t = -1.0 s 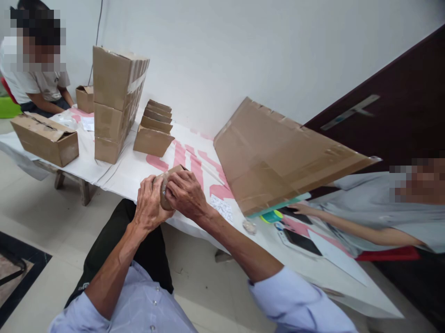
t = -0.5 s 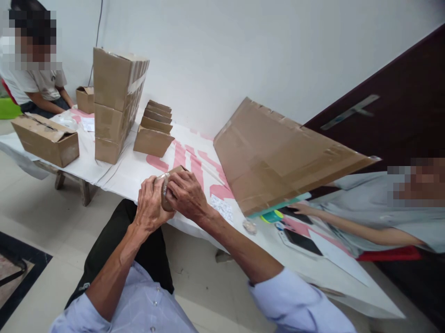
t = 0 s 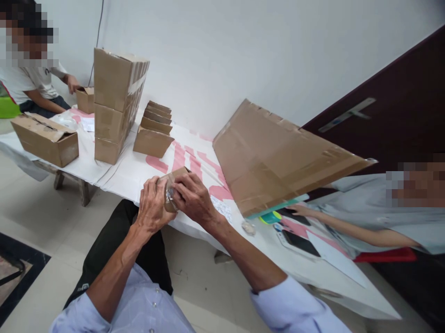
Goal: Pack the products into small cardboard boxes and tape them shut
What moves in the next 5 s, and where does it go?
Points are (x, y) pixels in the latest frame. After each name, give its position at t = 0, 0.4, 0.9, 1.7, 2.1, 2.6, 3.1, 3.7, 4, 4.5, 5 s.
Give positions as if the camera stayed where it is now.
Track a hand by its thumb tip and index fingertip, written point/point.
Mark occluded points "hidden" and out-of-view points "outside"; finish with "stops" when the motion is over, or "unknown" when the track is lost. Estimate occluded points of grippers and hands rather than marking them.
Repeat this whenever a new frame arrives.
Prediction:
right hand: (175, 189)/(169, 192) (171, 189)/(172, 196) (172, 186)/(170, 191) (174, 189)/(172, 194) (175, 188)/(173, 191) (174, 188)/(172, 191) (173, 190)/(173, 195) (176, 189)/(172, 192) (178, 189)/(174, 191) (178, 189)/(174, 191) (179, 193)/(178, 199)

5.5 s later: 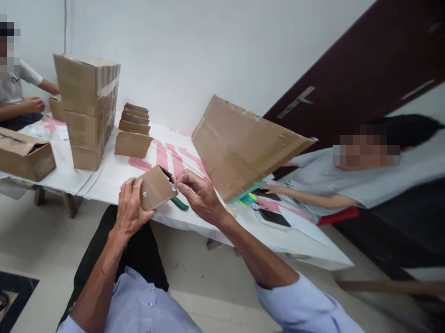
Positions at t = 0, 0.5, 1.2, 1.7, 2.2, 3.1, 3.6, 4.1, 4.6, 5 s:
small cardboard box: (156, 188) (137, 184) (129, 182) (134, 183) (134, 183) (135, 184) (138, 187) (139, 191) (138, 194) (137, 196)
small white label sticker: (175, 184) (231, 201) (209, 198) (206, 198) (206, 198) (207, 200) hidden hidden hidden hidden
left hand: (149, 208)/(144, 179) (126, 200)/(114, 174) (122, 200)/(108, 181) (128, 201)/(116, 181) (127, 202)/(115, 184) (130, 205)/(117, 180) (126, 201)/(113, 172) (124, 204)/(112, 176) (123, 209)/(115, 185) (125, 211)/(120, 187)
right hand: (176, 184)/(179, 190) (228, 201)/(227, 205) (208, 200)/(205, 202) (206, 200)/(202, 201) (205, 200)/(202, 200) (209, 202)/(203, 202) (191, 196)/(187, 195) (165, 194)/(164, 192) (163, 193)/(164, 191) (164, 199)/(166, 196)

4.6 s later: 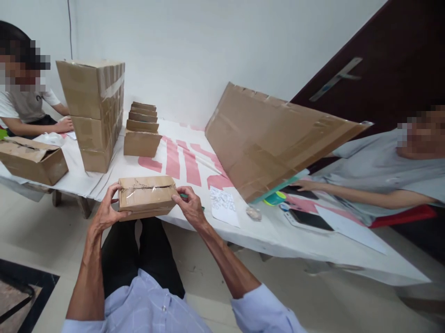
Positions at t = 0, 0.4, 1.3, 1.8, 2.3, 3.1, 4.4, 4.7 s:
green utility knife: (183, 196) (184, 196) (186, 197) (157, 191) (146, 189) (193, 191) (195, 199) (195, 199)
right hand: (173, 195)/(174, 192) (175, 201)/(177, 198) (191, 202)/(188, 199) (160, 193)/(156, 193) (145, 191)/(151, 190) (194, 190)/(196, 192) (165, 215)/(161, 217) (173, 213)/(168, 207)

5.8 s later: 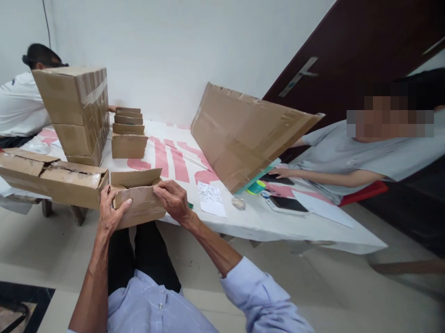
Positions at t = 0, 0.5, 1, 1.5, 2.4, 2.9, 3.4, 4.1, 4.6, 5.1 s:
small cardboard box: (138, 199) (138, 198) (139, 198) (141, 197) (139, 190) (139, 189) (143, 189) (148, 188) stops
crumpled ball of clear tape: (238, 203) (238, 203) (238, 203) (238, 203) (238, 203) (242, 194) (241, 195) (207, 207) (176, 228) (169, 233)
strip of clear tape: (152, 189) (156, 193) (159, 204) (166, 216) (251, 194) (245, 192) hidden hidden hidden hidden
left hand: (129, 200)/(123, 192) (129, 197)/(122, 190) (126, 193)/(122, 192) (125, 190)/(123, 189) (126, 182)/(120, 177) (125, 185)/(115, 176) unknown
right hand: (157, 191)/(151, 193) (161, 199)/(152, 200) (160, 209)/(152, 210) (175, 212)/(172, 216) (251, 196)/(250, 199) (247, 194)/(245, 195) (246, 195)/(242, 194) (214, 211)/(211, 211) (178, 238)/(175, 237) (174, 241)/(173, 242)

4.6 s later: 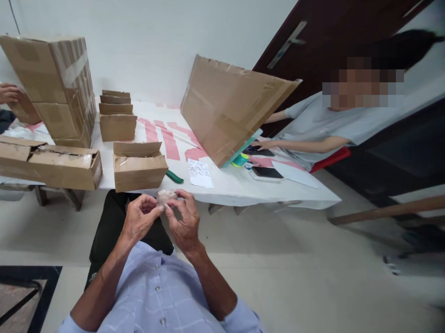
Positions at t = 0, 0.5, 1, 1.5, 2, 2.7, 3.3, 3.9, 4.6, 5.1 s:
crumpled ball of clear tape: (165, 198) (160, 203) (159, 202) (162, 205) (162, 208) (164, 206) (156, 204) (156, 205) (152, 204) (148, 206)
left hand: (166, 208)/(156, 208) (156, 215)/(153, 214) (157, 213)/(152, 211) (160, 213)/(156, 212) (160, 215)/(153, 217) (148, 203)/(145, 206) (155, 206)/(158, 201) (155, 207)/(156, 202) (163, 216)/(155, 202) (158, 210)/(151, 205)
right hand: (168, 205)/(165, 205) (164, 207)/(163, 209) (164, 205)/(167, 207) (165, 206)/(172, 207) (167, 208)/(172, 209) (167, 206)/(172, 207) (161, 211)/(160, 205) (167, 207)/(166, 209) (161, 211)/(163, 216) (159, 213)/(158, 217)

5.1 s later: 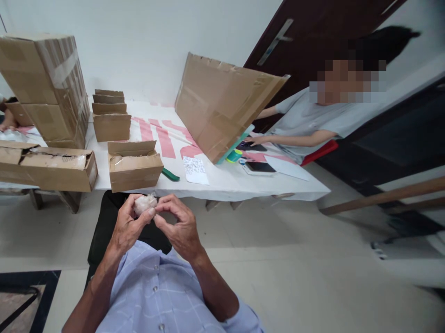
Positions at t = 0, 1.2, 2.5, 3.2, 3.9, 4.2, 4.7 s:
left hand: (154, 209)/(148, 204) (152, 205)/(144, 202) (152, 205)/(148, 203) (153, 210)/(154, 204) (153, 208)/(158, 202) (152, 204)/(152, 199) (155, 205)/(152, 198)
right hand: (155, 212)/(155, 216) (152, 217)/(153, 216) (155, 213)/(146, 213) (163, 203)/(151, 202) (158, 201)/(145, 200) (155, 206)/(146, 197) (161, 197)/(143, 196)

